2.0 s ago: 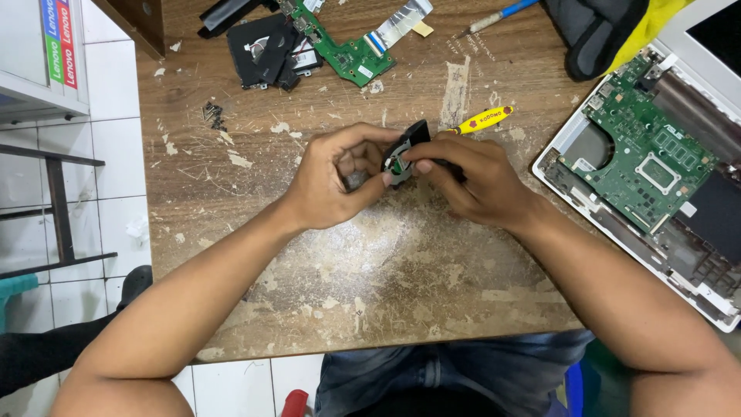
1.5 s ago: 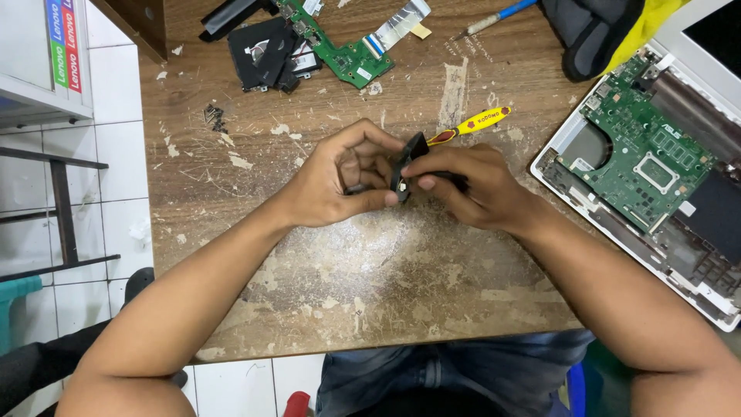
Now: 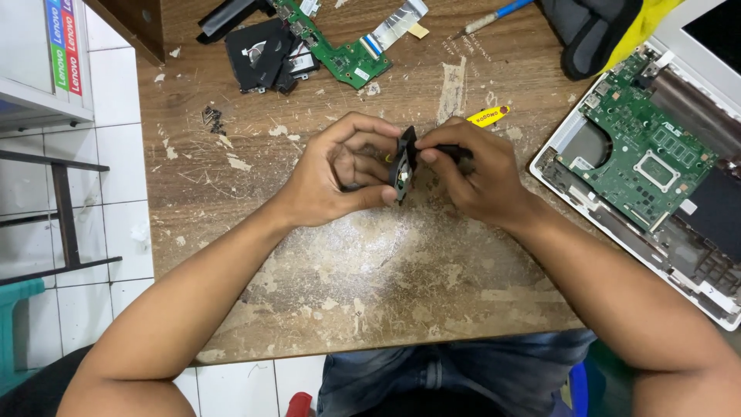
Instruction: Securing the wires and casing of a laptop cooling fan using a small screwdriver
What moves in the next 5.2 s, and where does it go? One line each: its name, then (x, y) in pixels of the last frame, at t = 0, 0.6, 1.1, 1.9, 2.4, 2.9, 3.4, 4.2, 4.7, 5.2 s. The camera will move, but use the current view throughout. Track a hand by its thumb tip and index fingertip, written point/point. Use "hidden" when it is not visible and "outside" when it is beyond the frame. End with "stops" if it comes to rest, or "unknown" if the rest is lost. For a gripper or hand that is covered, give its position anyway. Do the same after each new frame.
black laptop cooling fan: (404, 164) (404, 162) (396, 146) (395, 157) (387, 158) (389, 161) (386, 158) (377, 155) (378, 157) (384, 161)
small black pry tool: (453, 152) (453, 154) (444, 159) (463, 156) (454, 161) (455, 154) (448, 161) (439, 169) stops
left hand: (398, 195)/(398, 132) (397, 191)/(401, 131) (387, 177)/(385, 114) (397, 192)/(397, 134) (401, 186)/(396, 121) (398, 183)/(393, 150) (394, 180)/(390, 157) (389, 172)/(385, 165) (383, 178)/(386, 169) (395, 178)/(389, 180)
right hand: (425, 151)/(418, 147) (426, 149)/(421, 144) (416, 160)/(414, 159) (437, 152)/(431, 151) (424, 158)/(417, 157) (427, 151)/(423, 148) (422, 156)/(420, 153) (407, 169)/(409, 164) (407, 172)/(406, 167) (411, 166)/(408, 160)

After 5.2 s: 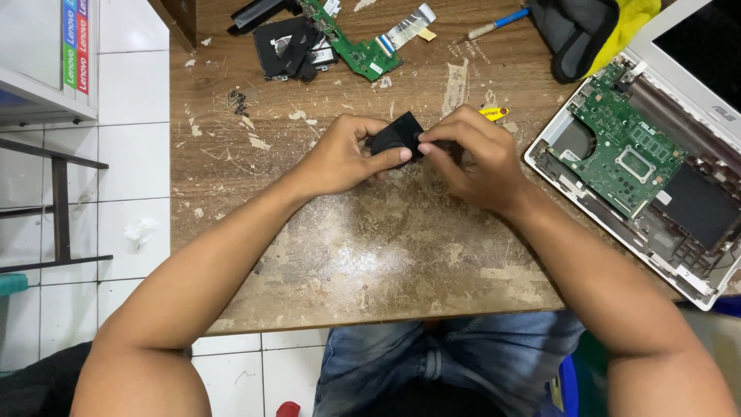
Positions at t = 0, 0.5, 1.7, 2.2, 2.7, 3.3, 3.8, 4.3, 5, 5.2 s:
black laptop cooling fan: (397, 138) (399, 143) (398, 139) (406, 150) (398, 129) (401, 138) (399, 135) (401, 135) (402, 142) (402, 144)
small black pry tool: (447, 146) (447, 147) (447, 137) (448, 129) (445, 136) (447, 130) (447, 130) (448, 123) stops
left hand: (406, 154)/(400, 156) (409, 162)/(402, 150) (407, 157)/(403, 141) (410, 171)/(403, 147) (405, 146)/(396, 123) (407, 157)/(403, 134) (406, 153)/(402, 129) (402, 142)/(404, 120) (406, 147)/(407, 131) (405, 152)/(407, 138)

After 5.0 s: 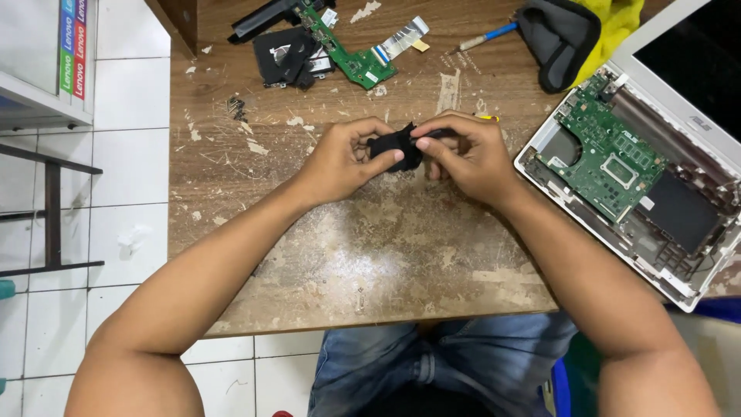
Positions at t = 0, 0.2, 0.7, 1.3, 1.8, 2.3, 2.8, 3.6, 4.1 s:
black laptop cooling fan: (396, 148) (396, 150) (390, 141) (395, 154) (389, 141) (394, 149) (392, 142) (394, 176) (397, 190)
small black pry tool: (440, 133) (441, 131) (441, 136) (443, 134) (439, 141) (443, 135) (457, 130) (442, 158) (434, 171)
left hand: (400, 153)/(401, 137) (399, 158)/(401, 145) (395, 143)/(394, 134) (400, 154)/(401, 143) (394, 142)/(393, 133) (399, 153)/(399, 142) (398, 145)/(396, 136) (403, 188)/(405, 178) (405, 206)/(407, 177)
right hand: (421, 143)/(415, 136) (422, 143)/(416, 135) (423, 146)/(419, 145) (425, 141)/(417, 133) (421, 149)/(414, 146) (424, 142)/(416, 136) (439, 138)/(435, 135) (419, 161)/(417, 162) (414, 172)/(412, 170)

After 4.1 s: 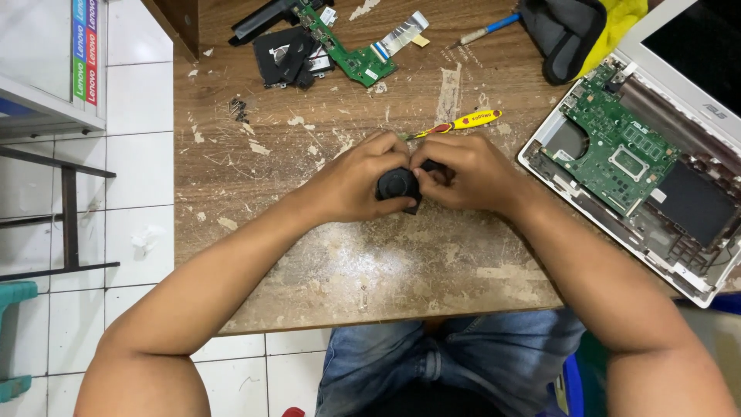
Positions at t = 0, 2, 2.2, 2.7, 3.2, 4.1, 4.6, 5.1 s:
orange and black screwdriver: hidden hidden (361, 100) (418, 138) (449, 134) (440, 159) (438, 165) (445, 152)
left hand: (407, 204)/(408, 175) outside (347, 112)/(358, 106) (406, 154)/(412, 128) (412, 197)/(406, 129) (409, 219)/(408, 172) (402, 208)/(401, 165) (401, 207)/(401, 165)
right hand: (414, 169)/(412, 168) (408, 180)/(409, 175) (407, 181)/(408, 175) (434, 177)/(437, 174) (452, 140)/(444, 132) (418, 165)/(429, 156) (417, 163)/(427, 164) (415, 154)/(428, 153)

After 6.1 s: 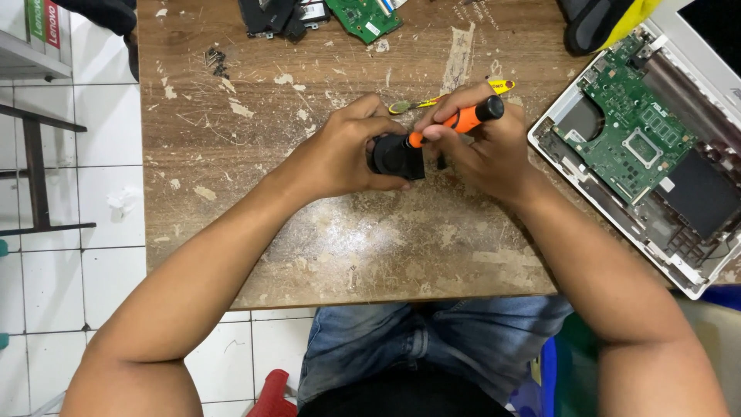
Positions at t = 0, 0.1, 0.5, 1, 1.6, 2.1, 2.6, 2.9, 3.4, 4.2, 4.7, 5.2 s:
black laptop cooling fan: (396, 156) (396, 157) (397, 156) (406, 150) (399, 137) (395, 136) (393, 139) (393, 136) (394, 135) (396, 143) stops
orange and black screwdriver: (453, 124) (450, 127) (473, 116) (512, 88) (506, 90) (508, 97) (509, 105) stops
left hand: (402, 191)/(410, 139) (402, 191)/(410, 140) (399, 190)/(405, 145) (406, 182)/(415, 123) (394, 168)/(407, 110) (390, 163)/(407, 111) (382, 166)/(405, 114) (380, 163)/(405, 113) (383, 156)/(410, 116) (391, 170)/(408, 121) stops
right hand: (427, 132)/(437, 120) (422, 137)/(434, 122) (442, 114)/(450, 114) (520, 53)/(508, 73) (509, 66)/(502, 74) (513, 84)/(508, 82) (515, 95)/(515, 89) (511, 98)/(514, 91) (509, 99)/(511, 90) (514, 87)/(512, 89) (512, 88)/(511, 90) (506, 90)/(505, 90)

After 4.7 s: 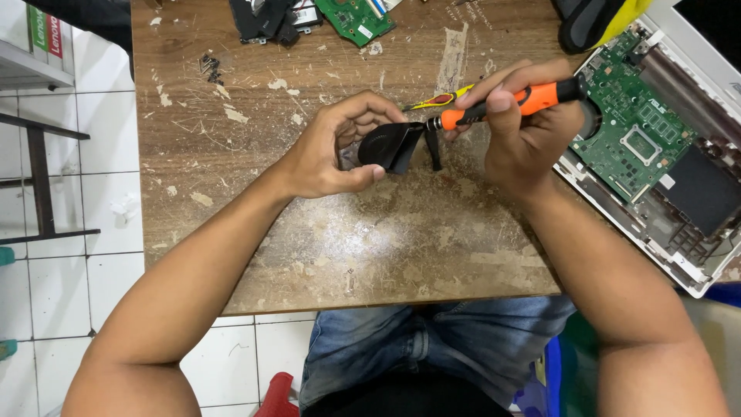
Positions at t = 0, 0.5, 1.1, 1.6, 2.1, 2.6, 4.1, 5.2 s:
orange and black screwdriver: (501, 105) (499, 107) (496, 108) (494, 108) (494, 110) (496, 113) (485, 129) (484, 138)
right hand: (501, 89)/(501, 91) (495, 91)/(495, 91) (491, 94)/(495, 93) (490, 97)/(491, 95) (490, 97)/(492, 94) (490, 104)/(491, 98) (480, 129)/(479, 119) (480, 139)/(480, 126)

